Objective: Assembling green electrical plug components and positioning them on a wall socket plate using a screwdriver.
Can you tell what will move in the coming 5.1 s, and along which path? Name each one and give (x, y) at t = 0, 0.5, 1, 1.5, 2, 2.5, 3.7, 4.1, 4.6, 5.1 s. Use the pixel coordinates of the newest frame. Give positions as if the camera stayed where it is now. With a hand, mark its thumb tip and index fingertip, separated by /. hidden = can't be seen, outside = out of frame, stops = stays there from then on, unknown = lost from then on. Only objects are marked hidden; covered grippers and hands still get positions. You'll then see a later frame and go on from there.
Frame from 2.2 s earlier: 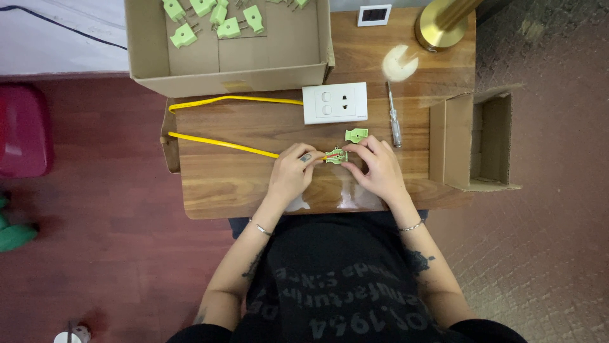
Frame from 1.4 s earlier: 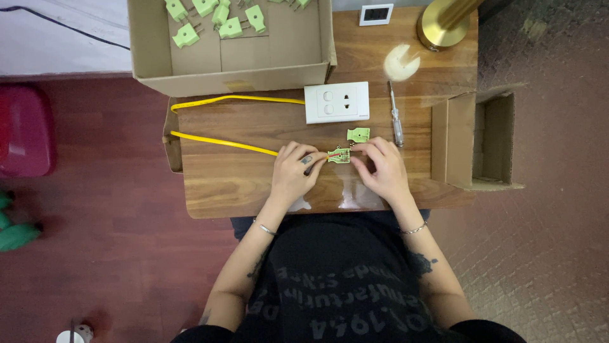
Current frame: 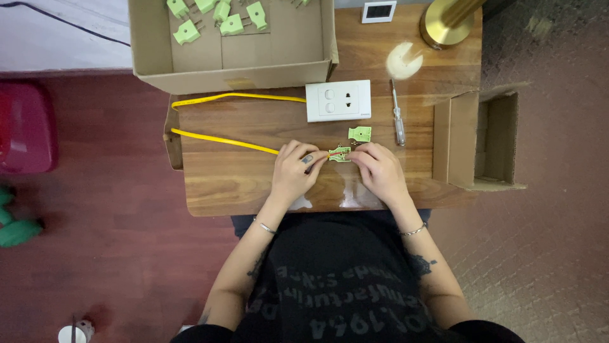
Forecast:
right hand: (354, 157)/(350, 158) (356, 160)/(353, 162) (364, 148)/(358, 146) (365, 148)/(363, 147) (359, 150)/(358, 150) (358, 151)/(355, 153) (359, 149)/(356, 143) (363, 144)/(360, 133) (365, 141)/(361, 129) (357, 145)/(362, 127)

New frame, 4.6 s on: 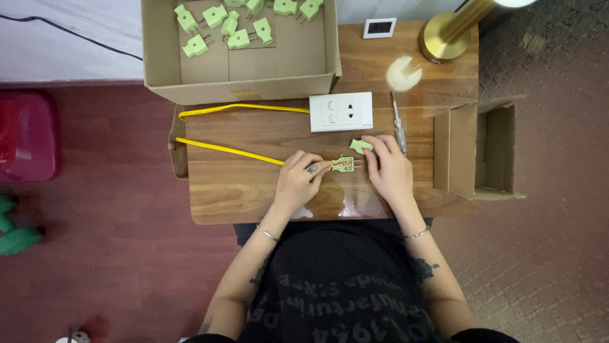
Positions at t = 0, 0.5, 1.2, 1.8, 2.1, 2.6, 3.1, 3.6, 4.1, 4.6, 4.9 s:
green plug cover: (361, 146) (360, 145) (346, 163) (343, 165) stops
left hand: (329, 166)/(330, 164) (328, 166)/(329, 165) (328, 166)/(330, 165) (328, 166)/(329, 165) (329, 168)/(330, 165) (339, 174)/(339, 163) (337, 171)/(339, 173) (334, 176)/(337, 177) (328, 163)/(335, 162) (329, 163)/(333, 163) (328, 162)/(330, 160)
right hand: (368, 151)/(363, 139) (360, 154)/(364, 137) (348, 170)/(348, 155) (346, 172)/(345, 158) (346, 173)/(345, 159) (346, 175)/(345, 165) (349, 173)/(349, 168) (346, 175)/(345, 163) stops

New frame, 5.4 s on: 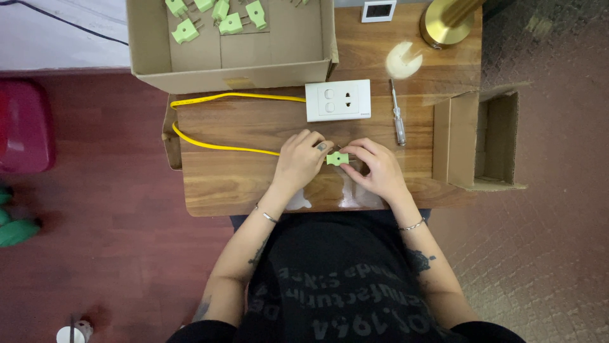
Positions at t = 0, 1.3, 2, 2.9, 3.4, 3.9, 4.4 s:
green plug base with metal prongs: (338, 158) (342, 158) (341, 158) (341, 155) (336, 137) stops
green plug cover: (338, 159) (342, 159) (341, 158) (342, 156) (336, 137) stops
left hand: (328, 148)/(326, 150) (335, 166)/(335, 159) (331, 165)/(335, 161) (337, 165)/(340, 155) (330, 145)/(333, 140) stops
right hand: (342, 165)/(341, 152) (342, 164)/(342, 152) (341, 165)/(341, 152) (352, 154)/(350, 142) (345, 148)/(344, 144) (343, 149)/(344, 147) (350, 142)/(349, 141)

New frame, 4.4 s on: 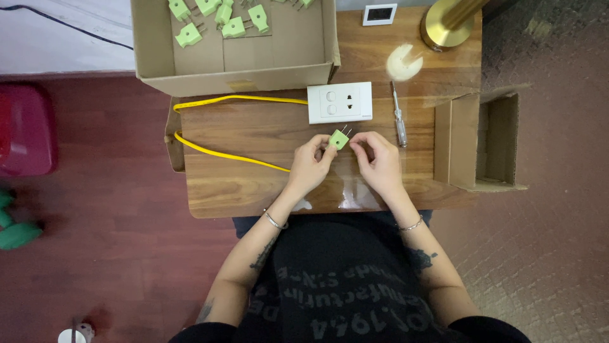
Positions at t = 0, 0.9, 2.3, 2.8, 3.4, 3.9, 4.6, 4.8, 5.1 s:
clear-handled screwdriver: (399, 120) (399, 120) (391, 152) (369, 161) stops
right hand: (352, 144)/(351, 143) (346, 144)/(346, 139) (392, 158)/(396, 153) (372, 166)/(374, 164) (368, 172)/(372, 165) (367, 166)/(370, 158) (367, 165)/(369, 156) (364, 168)/(369, 156) (369, 167)/(375, 152)

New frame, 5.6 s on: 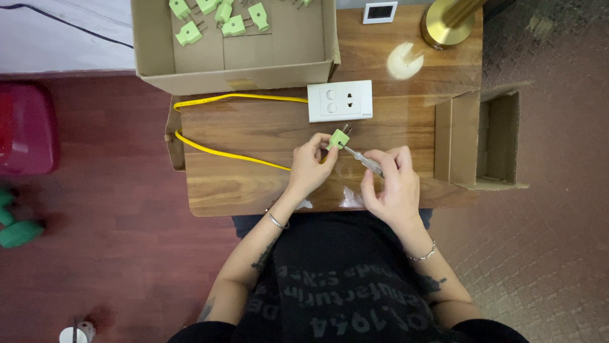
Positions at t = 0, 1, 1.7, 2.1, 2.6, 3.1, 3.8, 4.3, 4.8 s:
right hand: (367, 170)/(365, 156) (367, 168)/(368, 163) (357, 170)/(365, 168) (359, 171)/(363, 166) (361, 160)/(374, 163) (370, 165)/(375, 160) (367, 171)/(371, 163) (360, 164)/(369, 161) (359, 158)/(375, 163)

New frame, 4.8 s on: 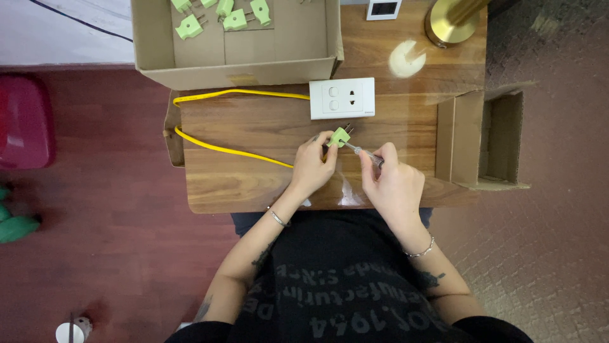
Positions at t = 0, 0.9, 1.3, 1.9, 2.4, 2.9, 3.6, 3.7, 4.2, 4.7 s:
green plug base with metal prongs: (340, 137) (341, 137) (341, 137) (343, 138) (346, 134) (366, 89) (359, 93) stops
green plug cover: (340, 137) (341, 137) (341, 137) (343, 138) (346, 134) (366, 89) (359, 93) stops
clear-handled screwdriver: (364, 153) (410, 129) (404, 115) stops
yellow cable: (230, 152) (231, 151) (231, 151) (230, 151) (232, 139) (241, 105) stops
left hand: (335, 146)/(337, 136) (336, 149)/(336, 139) (336, 148)/(336, 139) (339, 149)/(339, 140) (339, 143)/(343, 132) (326, 132)/(336, 123) (336, 116)/(324, 87) (337, 116)/(325, 86) (336, 117)/(333, 88) (337, 112)/(334, 92)
right hand: (361, 156)/(377, 161) (410, 135)/(420, 135) (400, 126)/(409, 125) (357, 151)/(348, 146) (354, 132)/(346, 128) (362, 93)/(367, 83) (351, 98)/(358, 86) stops

